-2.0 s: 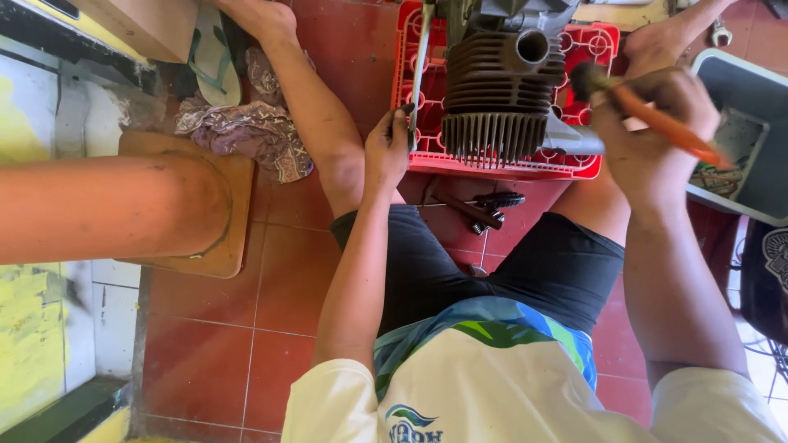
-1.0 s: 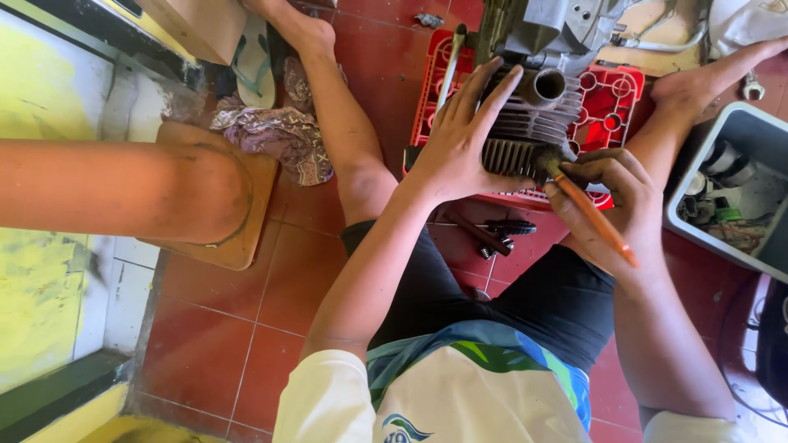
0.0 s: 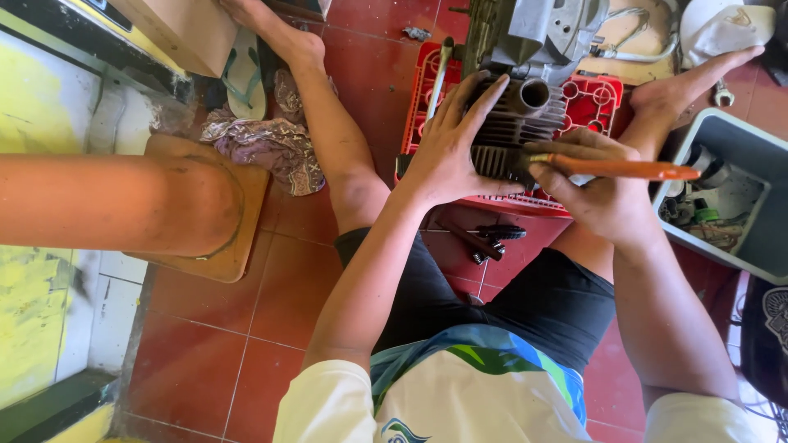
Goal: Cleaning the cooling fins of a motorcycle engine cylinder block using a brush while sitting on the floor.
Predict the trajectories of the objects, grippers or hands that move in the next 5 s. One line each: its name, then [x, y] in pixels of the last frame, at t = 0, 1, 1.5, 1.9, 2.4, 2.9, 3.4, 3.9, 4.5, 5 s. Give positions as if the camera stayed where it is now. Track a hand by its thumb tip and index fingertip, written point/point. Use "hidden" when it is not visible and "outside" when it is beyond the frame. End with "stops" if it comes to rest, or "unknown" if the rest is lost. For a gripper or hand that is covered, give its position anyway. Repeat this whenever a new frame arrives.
paintbrush with orange handle: [600, 167] [654, 173] [625, 159] [626, 155] [604, 166] [595, 160] [571, 174] [642, 162] [630, 155] [599, 176]
right hand: [536, 174]/[534, 147] [602, 143]/[612, 120] [571, 149]/[577, 138] [551, 161]/[553, 153] [564, 154]/[560, 153] [552, 153]/[548, 159] [533, 169]/[530, 168] [616, 149]/[604, 155] [573, 153]/[571, 157] [570, 159]/[575, 139]

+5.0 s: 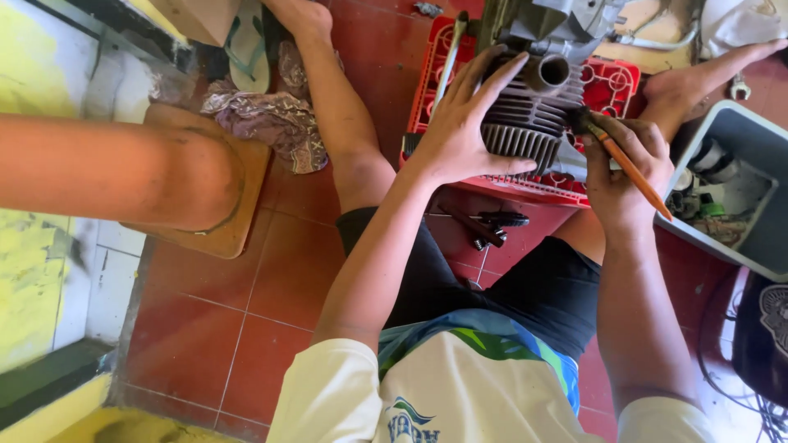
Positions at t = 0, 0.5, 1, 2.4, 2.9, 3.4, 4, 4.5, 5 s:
paintbrush with orange handle: [618, 158] [613, 157] [641, 189] [611, 214] [602, 219] [669, 163] [657, 140] [656, 144] [630, 158]
left hand: [527, 167]/[521, 62] [526, 160]/[517, 59] [554, 172]/[546, 95] [557, 219]/[558, 194] [557, 219]/[560, 202] [489, 157]/[499, 127] [539, 98]/[515, 42] [526, 76]/[504, 45] [521, 79]/[503, 49]
right hand: [589, 138]/[597, 117] [577, 128]/[585, 108] [576, 172]/[580, 144] [693, 224]/[628, 164] [648, 214]/[594, 185] [659, 144]/[646, 125] [634, 113]/[633, 114] [623, 110]/[638, 117] [598, 126]/[603, 134]

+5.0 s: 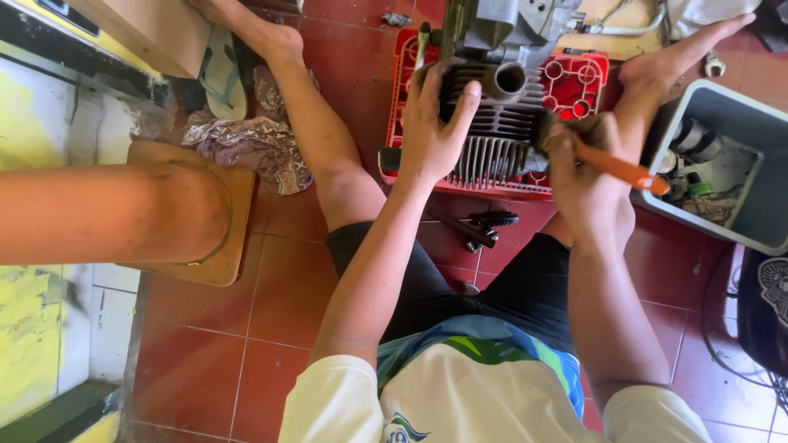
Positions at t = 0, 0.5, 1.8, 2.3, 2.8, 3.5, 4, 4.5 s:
paintbrush with orange handle: [596, 158] [598, 177] [568, 195] [572, 149] [558, 166] [556, 152] [533, 186] [546, 217]
right hand: [561, 129]/[567, 137] [561, 146]/[565, 157] [536, 157]/[542, 167] [542, 115]/[543, 127] [528, 127]/[537, 139] [525, 122]/[533, 133] [517, 158]/[520, 160] [517, 181]/[523, 182]

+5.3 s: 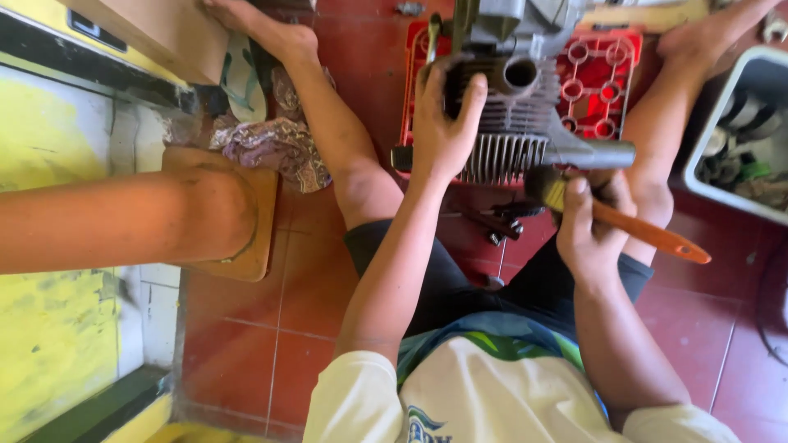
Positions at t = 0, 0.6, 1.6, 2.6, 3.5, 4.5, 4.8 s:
paintbrush with orange handle: [613, 218] [623, 174] [608, 167] [585, 185] [540, 225] [539, 228] [508, 225]
left hand: [484, 86]/[468, 63] [480, 75]/[470, 53] [481, 60]/[471, 43] [478, 72]/[469, 51] [482, 76]/[471, 53] stops
right hand: [576, 184]/[577, 190] [581, 159]/[581, 165] [578, 140]/[567, 154] [571, 163]/[551, 163] [518, 206]/[533, 196] [514, 195]/[528, 190] [485, 198]/[503, 183]

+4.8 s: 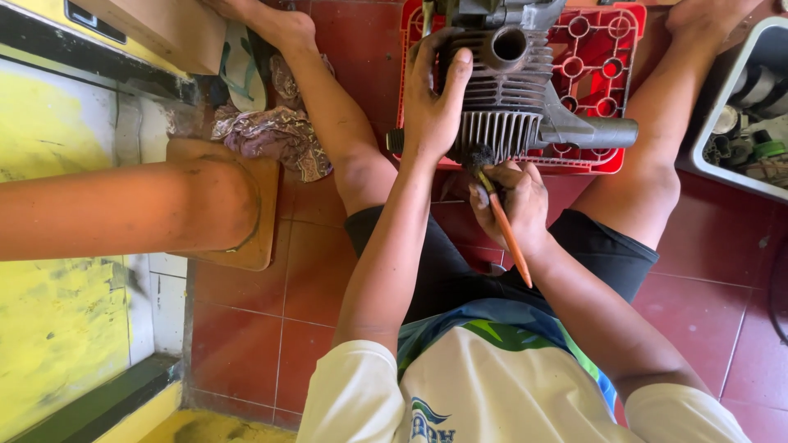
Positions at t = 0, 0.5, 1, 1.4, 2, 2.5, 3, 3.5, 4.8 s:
paintbrush with orange handle: [499, 213] [496, 222] [491, 215] [506, 217] [527, 217] [519, 221] [523, 221] [556, 213] [537, 222]
right hand: [476, 185]/[493, 170] [478, 198]/[498, 182] [472, 184]/[495, 167] [482, 194]/[501, 178] [509, 192]/[528, 181] [502, 196]/[521, 186] [504, 197]/[522, 188] [537, 179]/[548, 172] [516, 196]/[526, 184]

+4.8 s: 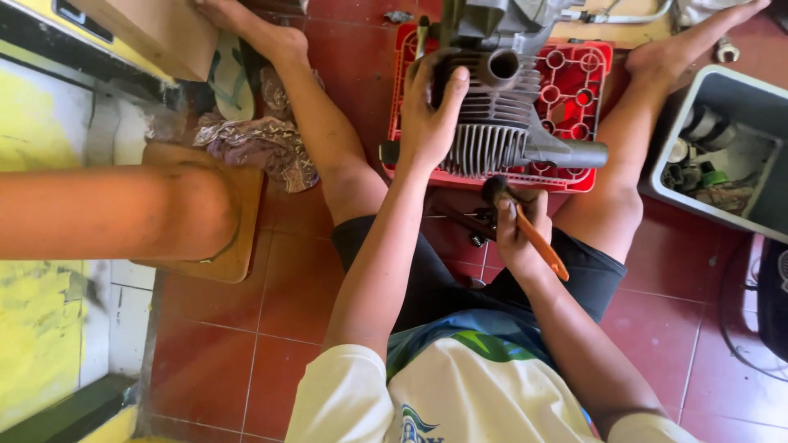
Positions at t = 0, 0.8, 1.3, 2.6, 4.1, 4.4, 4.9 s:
paintbrush with orange handle: [524, 225] [524, 205] [496, 221] [491, 99] [510, 165] [522, 180] [543, 164]
right hand: [506, 199]/[515, 189] [494, 175]/[508, 168] [475, 192]/[496, 180] [470, 93]/[495, 93] [479, 141]/[491, 142] [483, 152]/[492, 151] [510, 134]/[517, 142]

